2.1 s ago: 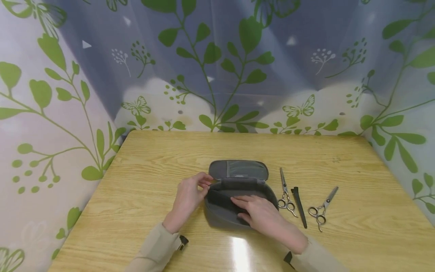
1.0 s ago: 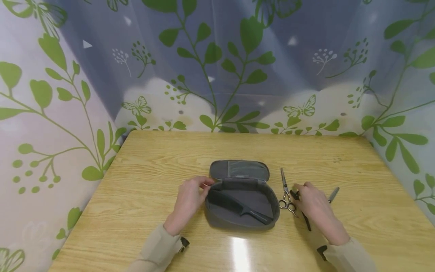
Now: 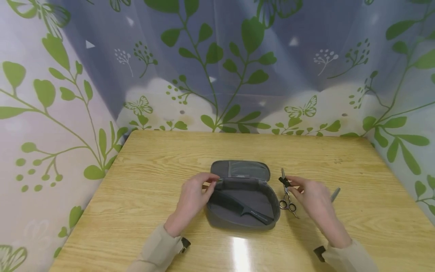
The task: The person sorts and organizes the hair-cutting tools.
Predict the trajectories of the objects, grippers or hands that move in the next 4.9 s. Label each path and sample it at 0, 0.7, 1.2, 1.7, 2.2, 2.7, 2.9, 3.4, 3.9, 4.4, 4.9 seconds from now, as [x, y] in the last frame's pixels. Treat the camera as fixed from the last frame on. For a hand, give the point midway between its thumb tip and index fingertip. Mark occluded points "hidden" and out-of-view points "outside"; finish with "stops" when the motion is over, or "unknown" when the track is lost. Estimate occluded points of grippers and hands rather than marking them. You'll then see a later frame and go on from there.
black hair clip: [289, 187] [247, 201] [244, 210] [244, 205] [243, 189] [246, 198] [247, 200] [248, 201] stops
left hand: [218, 179] [241, 194] [239, 205] [236, 198] [229, 183] [233, 185] [233, 186] [233, 189] [238, 190] [217, 177] [214, 183]
right hand: [283, 180] [245, 198] [242, 207] [246, 201] [266, 188] [267, 192] [268, 191] [268, 191] [268, 191] [268, 191] [277, 189]

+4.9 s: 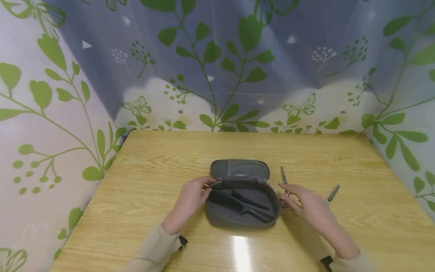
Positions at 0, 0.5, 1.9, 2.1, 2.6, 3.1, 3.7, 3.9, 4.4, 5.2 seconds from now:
silver hair scissors: [329, 201] [325, 205] [317, 191] [308, 187] [266, 187] [254, 194] [249, 193] [248, 191] [226, 173] [199, 169]
left hand: [214, 183] [214, 183] [215, 183] [216, 180] [238, 181] [239, 182] [235, 180] [234, 179] [209, 164] [186, 160]
right hand: [276, 188] [320, 192] [316, 191] [307, 186] [272, 185] [258, 190] [252, 190] [251, 190] [250, 172] [235, 168]

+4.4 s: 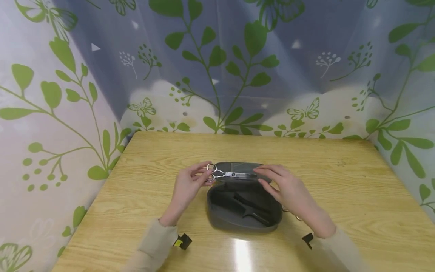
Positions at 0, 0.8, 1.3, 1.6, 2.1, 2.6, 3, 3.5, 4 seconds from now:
silver hair scissors: [229, 175] [202, 170] [204, 171] [205, 171] [211, 172] [221, 173] [223, 173] [223, 173] [226, 174]
left hand: [212, 166] [189, 162] [190, 164] [192, 165] [198, 166] [209, 167] [212, 169] [213, 170] [220, 170]
right hand: [253, 174] [237, 170] [229, 172] [231, 172] [231, 168] stops

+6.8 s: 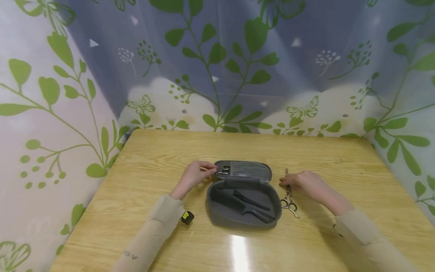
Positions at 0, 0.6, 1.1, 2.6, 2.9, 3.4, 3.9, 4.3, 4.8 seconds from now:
silver hair scissors: [288, 193] [290, 196] [293, 195] [256, 173] [252, 175] [246, 178] [243, 173] [229, 159] [206, 158]
left hand: [217, 168] [217, 168] [218, 168] [240, 164] [237, 166] [235, 168] [230, 164] [217, 151] [192, 151]
right hand: [281, 184] [287, 192] [292, 194] [262, 173] [254, 175] [248, 179] [243, 173] [236, 154] [233, 155]

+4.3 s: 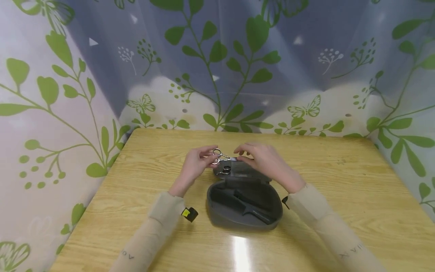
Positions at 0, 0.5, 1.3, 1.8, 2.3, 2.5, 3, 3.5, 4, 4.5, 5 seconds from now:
silver hair scissors: [230, 159] [206, 158] [210, 163] [219, 164] [219, 163] [221, 164] [224, 165] [225, 166] [226, 165] [228, 165] [233, 165]
left hand: [218, 150] [193, 151] [197, 157] [208, 160] [210, 161] [213, 163] [218, 164] [217, 165] [220, 163] [219, 162] [212, 162]
right hand: [236, 154] [234, 154] [232, 162] [232, 161] [232, 160] [231, 161] [230, 161] [230, 162] [231, 161] [230, 163] [241, 154]

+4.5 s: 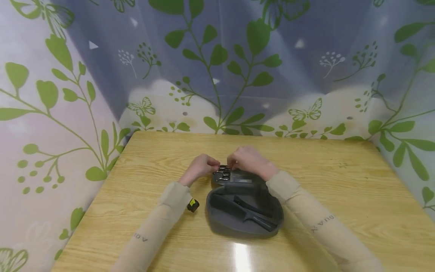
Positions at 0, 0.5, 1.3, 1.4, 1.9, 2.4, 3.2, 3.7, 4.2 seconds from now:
gray zippered tool case: [244, 201] [244, 201] [244, 200] [244, 200] [244, 200] [244, 197] [244, 186] stops
left hand: [219, 165] [213, 165] [216, 169] [216, 169] [217, 172] [216, 167] [217, 156] stops
right hand: [231, 167] [242, 157] [265, 170] [266, 171] [266, 173] [267, 170] [266, 157] stops

